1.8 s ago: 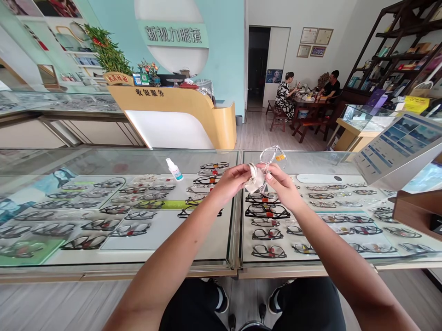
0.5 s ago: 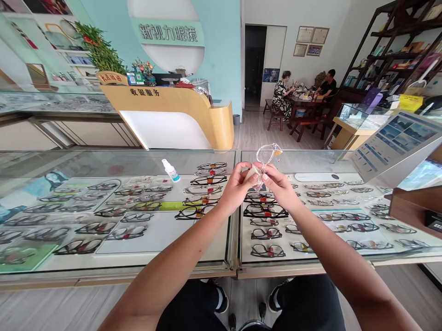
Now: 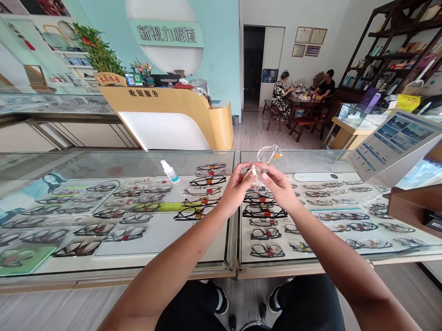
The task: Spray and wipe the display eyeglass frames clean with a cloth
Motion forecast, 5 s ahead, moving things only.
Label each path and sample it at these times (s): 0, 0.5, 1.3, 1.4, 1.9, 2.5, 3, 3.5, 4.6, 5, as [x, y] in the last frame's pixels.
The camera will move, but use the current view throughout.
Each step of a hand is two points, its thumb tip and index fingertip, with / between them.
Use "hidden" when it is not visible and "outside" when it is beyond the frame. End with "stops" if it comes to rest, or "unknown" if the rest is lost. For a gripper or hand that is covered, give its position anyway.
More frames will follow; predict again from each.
cream cleaning cloth: [253, 176] [252, 174] [258, 179] [258, 184] stops
left hand: [257, 172]/[253, 167] [255, 172]/[251, 167] [259, 178]/[257, 175] [261, 181]/[260, 179] [265, 188]/[265, 182] [267, 184]/[267, 177] [267, 184]/[267, 179] [269, 187]/[267, 181] [261, 176]/[265, 175] [270, 190]/[269, 177]
right hand: [261, 175]/[251, 166] [259, 175]/[256, 167] [265, 170]/[259, 171] [265, 170]/[259, 172] [264, 171]/[257, 173] [264, 171]/[258, 172] [265, 172]/[260, 173] [265, 171]/[261, 173] [266, 171]/[263, 174] [268, 169]/[264, 173]

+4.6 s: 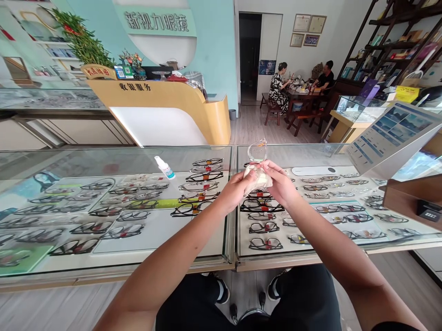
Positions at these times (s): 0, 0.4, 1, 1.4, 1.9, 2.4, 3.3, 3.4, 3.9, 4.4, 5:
clear-framed eyeglasses: [258, 163] [258, 163] [256, 162] [262, 160] [252, 172] stops
cream cleaning cloth: [257, 178] [258, 177] [255, 178] [248, 167] [242, 162] [243, 163] [242, 164] [241, 164] [240, 166] [240, 168] [242, 165]
left hand: [257, 170]/[262, 169] [267, 184]/[266, 171] [255, 168]/[260, 170] [246, 160]/[252, 163] [238, 154]/[251, 157] [242, 158]/[250, 160] [251, 168]/[251, 164] [249, 165]/[249, 165] [242, 157]/[243, 168] [246, 160]/[244, 169] [254, 169]/[251, 164]
right hand: [262, 165]/[259, 169] [264, 163]/[260, 168] [260, 167]/[256, 170] [267, 160]/[264, 165] [256, 172]/[254, 177] [255, 173]/[255, 180] [255, 173]/[255, 181] [254, 173]/[255, 182] [252, 174]/[250, 184] [250, 175]/[249, 185] [255, 170]/[255, 181]

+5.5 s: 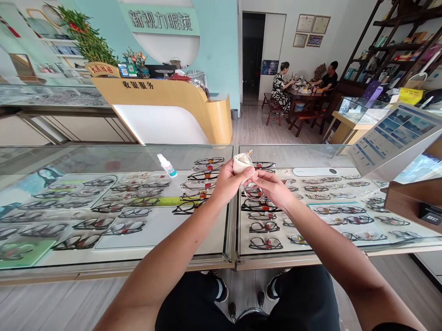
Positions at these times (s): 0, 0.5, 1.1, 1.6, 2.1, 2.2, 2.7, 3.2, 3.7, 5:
left hand: [257, 168]/[248, 168] [252, 163]/[248, 169] [258, 174]/[250, 164] [255, 167]/[245, 171] [244, 157]/[242, 171] [245, 158]/[245, 168] [254, 169]/[252, 164] [255, 165]/[248, 170] [245, 158]/[243, 172] [246, 161]/[247, 169]

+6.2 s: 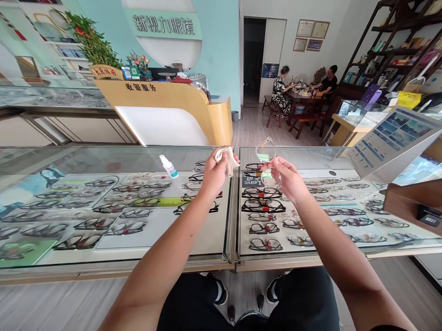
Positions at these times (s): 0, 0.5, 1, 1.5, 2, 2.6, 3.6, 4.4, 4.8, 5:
clear-framed eyeglasses: [267, 163] [263, 163] [260, 170] [259, 161] [258, 88] [264, 98] stops
cream cleaning cloth: [227, 159] [235, 172] [239, 175] [229, 167] [206, 117] [215, 125] stops
left hand: [232, 149]/[233, 150] [250, 170]/[238, 176] [257, 180]/[250, 150] [253, 169]/[235, 142] [250, 115]/[203, 60] [245, 120]/[221, 75] [249, 120]/[225, 79] [248, 120]/[224, 75] [249, 119]/[224, 77] [245, 119]/[220, 78]
right hand: [272, 158]/[270, 169] [272, 161]/[269, 170] [266, 168]/[265, 179] [274, 164]/[274, 151] [278, 115]/[309, 52] [280, 118]/[305, 70] [284, 122]/[307, 77] [284, 123]/[303, 81] [286, 122]/[304, 75] [285, 120]/[303, 72]

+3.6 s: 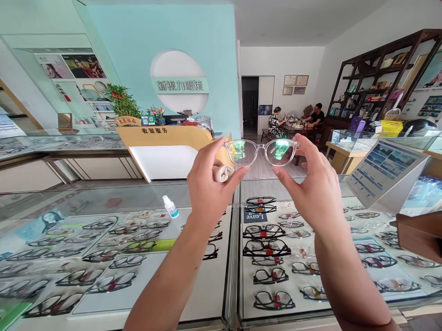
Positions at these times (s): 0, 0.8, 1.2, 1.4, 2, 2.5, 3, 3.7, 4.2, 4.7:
right hand: [277, 167]/[291, 132] [278, 168]/[289, 134] [279, 168]/[289, 131] [278, 167]/[287, 131] [274, 168]/[285, 131] [274, 169]/[287, 129] [276, 169]/[286, 130] [274, 168]/[285, 134] [272, 169]/[282, 140] [272, 168]/[283, 140]

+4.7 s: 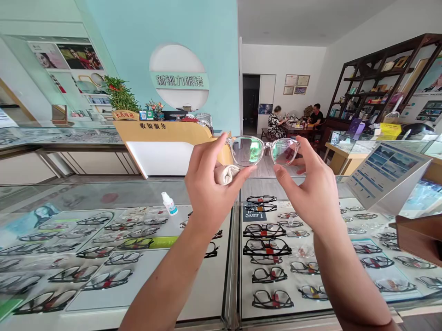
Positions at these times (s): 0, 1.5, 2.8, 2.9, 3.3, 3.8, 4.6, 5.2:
clear-framed eyeglasses: [265, 151] [255, 146] [262, 148] [257, 147] [260, 150] [262, 151] [260, 158] [261, 165]
cream cleaning cloth: [226, 174] [216, 165] [221, 171] [216, 168] [217, 170] [221, 166] [230, 170] [236, 174]
left hand: [250, 165]/[228, 134] [241, 160]/[218, 128] [249, 163]/[223, 132] [246, 161]/[218, 130] [243, 162]/[218, 130] [248, 162]/[225, 132] [253, 166]/[236, 135] [255, 173]/[245, 140]
right hand: [277, 166]/[289, 138] [276, 168]/[291, 123] [284, 158]/[292, 128] [295, 154]/[295, 129] [305, 145]/[294, 137] [304, 145]/[286, 136] [278, 157]/[270, 152] [268, 166]/[261, 169]

